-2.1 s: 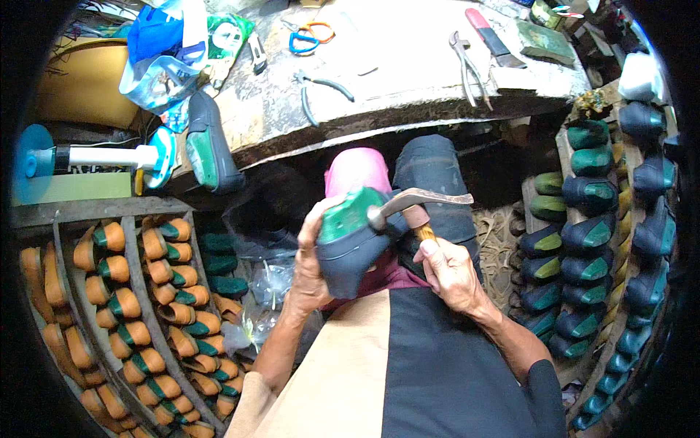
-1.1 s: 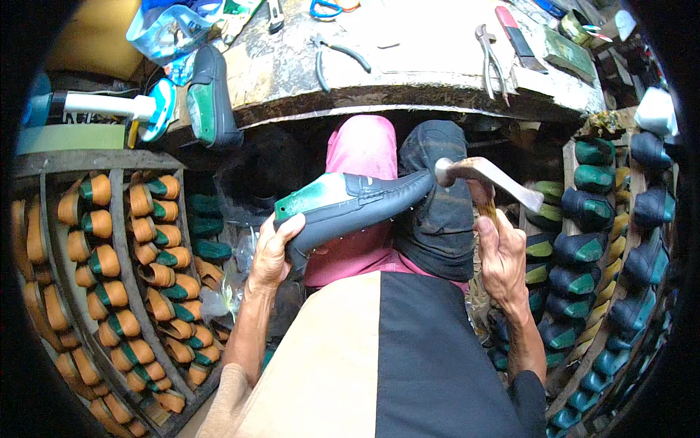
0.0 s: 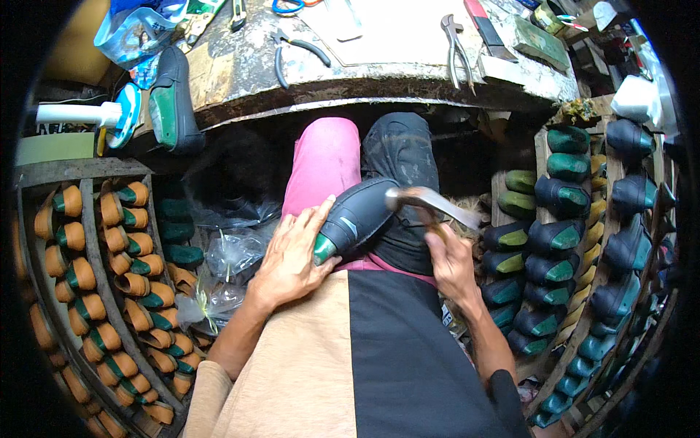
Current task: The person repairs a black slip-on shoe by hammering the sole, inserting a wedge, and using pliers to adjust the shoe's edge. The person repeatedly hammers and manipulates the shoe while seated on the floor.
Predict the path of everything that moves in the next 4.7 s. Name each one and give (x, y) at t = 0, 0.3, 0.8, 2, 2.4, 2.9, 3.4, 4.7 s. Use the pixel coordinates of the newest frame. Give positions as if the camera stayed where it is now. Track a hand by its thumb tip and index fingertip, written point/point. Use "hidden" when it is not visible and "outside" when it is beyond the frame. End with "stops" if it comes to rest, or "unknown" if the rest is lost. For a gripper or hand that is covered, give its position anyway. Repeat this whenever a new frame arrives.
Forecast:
black slip-on shoe on a green last: (352, 221) (342, 197) (355, 202) (355, 192) (354, 187) (363, 158) (345, 173) (293, 206)
cobbler's hammer with wooden handle: (429, 216) (435, 214) (456, 179) (417, 153) (418, 138) (523, 131) (454, 156) hidden
left hand: (334, 261)/(327, 197) (316, 237)/(330, 168) (332, 232)/(346, 172) (360, 216)/(345, 181) (359, 217)/(346, 180) (337, 213)/(322, 145) (329, 197)/(331, 153) (227, 156)/(268, 166)
right hand: (429, 229)/(430, 236) (427, 238)/(424, 223) (456, 195)/(469, 198) (417, 169)/(440, 180) (421, 158)/(448, 167) (514, 160)/(497, 175) (457, 180)/(463, 176) (436, 142)/(439, 147)

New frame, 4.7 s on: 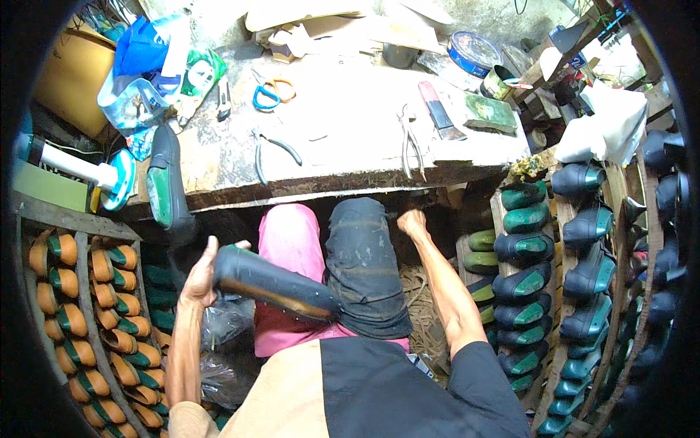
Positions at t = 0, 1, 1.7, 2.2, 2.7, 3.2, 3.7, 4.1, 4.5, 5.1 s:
black slip-on shoe on a green last: (273, 285) (325, 275) (328, 272) (334, 271) (335, 273) (338, 277) (340, 277) stops
wide-bladed knife with red handle: (437, 112) (439, 103) (486, 109) (477, 178) (447, 183) (485, 154) (403, 244) (355, 244) (372, 280) (369, 275)
left hand: (215, 238)/(251, 249) (309, 214)/(327, 212) (329, 214)/(329, 211) (334, 220)/(334, 218) (339, 219)/(337, 216) (346, 218)/(346, 214) (355, 220)/(353, 218) (358, 219)/(355, 217) (364, 218)/(359, 215) (364, 218)/(359, 214)
right hand: (401, 218)/(404, 222) (433, 113)/(446, 101) (481, 110)/(478, 101) (492, 172)/(493, 178) (456, 178)/(456, 158) (476, 149)/(474, 144) (430, 214)/(416, 229) (339, 246)/(350, 239) (377, 311)/(364, 300) (378, 305)/(373, 294)

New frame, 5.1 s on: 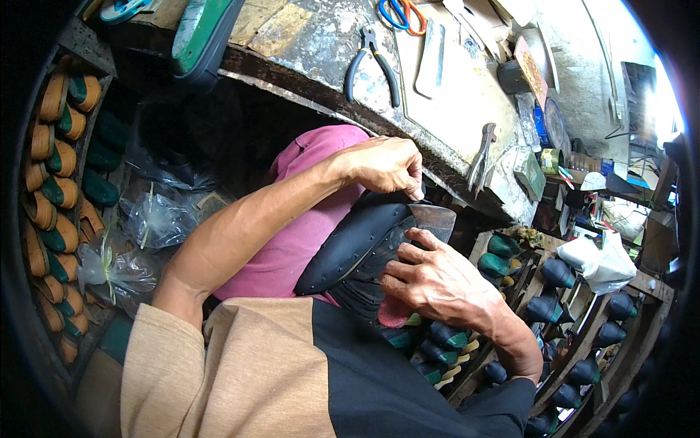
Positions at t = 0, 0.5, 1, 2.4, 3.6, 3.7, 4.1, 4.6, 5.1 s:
black slip-on shoe on a green last: (353, 243) (355, 242) (353, 243) (352, 230) (344, 233) stops
wide-bladed knife with red handle: (413, 266) (437, 263) (411, 263) (395, 303) (309, 310) (315, 313) (316, 313) (325, 315) (320, 308)
left hand: (415, 198)/(405, 188) (418, 189)/(407, 180) (418, 188)/(407, 179) (307, 188)/(310, 165) (275, 212)/(281, 207) (275, 215)/(282, 209) (270, 220)/(277, 214) stops
right hand: (400, 295)/(398, 282) (418, 286)/(411, 267) (395, 292)/(391, 276) (360, 312)/(365, 296) (287, 337)/(273, 322) (293, 339)/(277, 323) (293, 337)/(277, 319) (304, 341)/(286, 322) (301, 336)/(284, 315)

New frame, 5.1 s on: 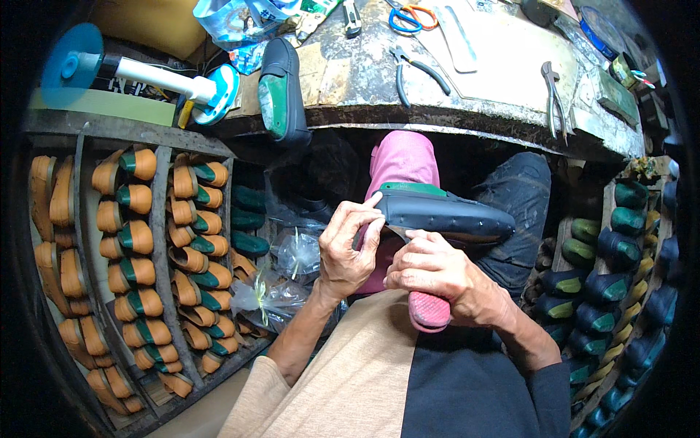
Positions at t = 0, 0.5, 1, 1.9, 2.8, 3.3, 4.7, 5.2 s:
black slip-on shoe on a green last: (442, 216) (442, 216) (443, 216) (441, 216) (438, 215) (437, 214) (439, 216) (423, 214)
wide-bladed knife with red handle: (423, 281) (420, 287) (424, 289) (427, 291) (418, 293) (415, 288) (408, 285) (488, 269)
left hand: (379, 220)/(381, 216) (377, 218)/(378, 216) (377, 211)/(375, 211) (375, 215)/(374, 215) (377, 221)/(378, 219) (377, 219)/(377, 218) (375, 208)/(378, 203) (372, 173)/(375, 176)
right hand: (409, 312)/(387, 287) (408, 315)/(388, 295) (409, 315)/(389, 292) (413, 313)/(387, 286) (403, 316)/(385, 294) (404, 313)/(386, 290) (396, 312)/(380, 293) (465, 254)/(459, 223)

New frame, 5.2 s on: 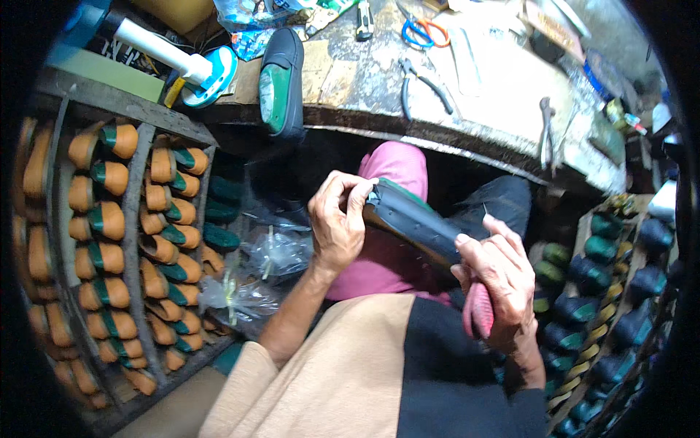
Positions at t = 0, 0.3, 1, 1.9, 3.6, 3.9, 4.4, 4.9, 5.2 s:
black slip-on shoe on a green last: (413, 228) (442, 238) (447, 235) (450, 239) (461, 252) stops
wide-bladed knife with red handle: (479, 287) (539, 237) (496, 186) (524, 175) (549, 206) (549, 200) (546, 198) (530, 172) (531, 197)
left hand: (368, 181)/(369, 185) (458, 168)/(453, 161) (451, 177)/(456, 176) (461, 169)/(463, 169) (499, 174)/(506, 179) (501, 170)/(505, 173) (500, 171)/(503, 174) (493, 170)/(501, 176) (488, 172)/(496, 173)
right hand: (457, 271)/(457, 242) (517, 222)/(527, 206) (479, 188)/(485, 183) (506, 169)/(505, 170) (581, 166)/(555, 192) (576, 157)/(554, 183) (572, 155)/(553, 179) (510, 144)/(516, 178) (514, 184)/(523, 207)

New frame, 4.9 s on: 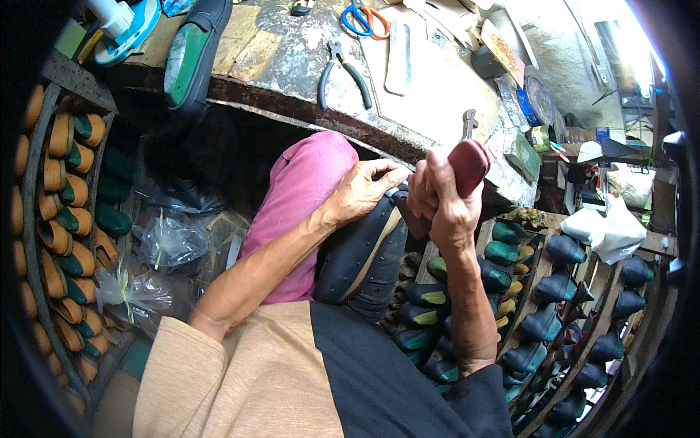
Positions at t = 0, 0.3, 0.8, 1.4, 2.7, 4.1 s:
black slip-on shoe on a green last: (359, 249) (359, 247) (355, 239) (335, 240) (334, 238) (335, 233)
wide-bladed knife with red handle: (451, 186) (446, 209) (431, 267) (429, 270) (409, 241) (400, 270)
left hand: (404, 172)/(410, 179) (398, 173)/(404, 174) (381, 164)/(394, 167) (349, 193)/(360, 169) (350, 198)/(367, 166) (344, 175)/(363, 172)
right hand: (434, 154)/(434, 189) (431, 196)/(436, 217) (422, 262)/(422, 267) (418, 251)/(412, 262) (396, 216)/(393, 224) (409, 256)/(400, 261)

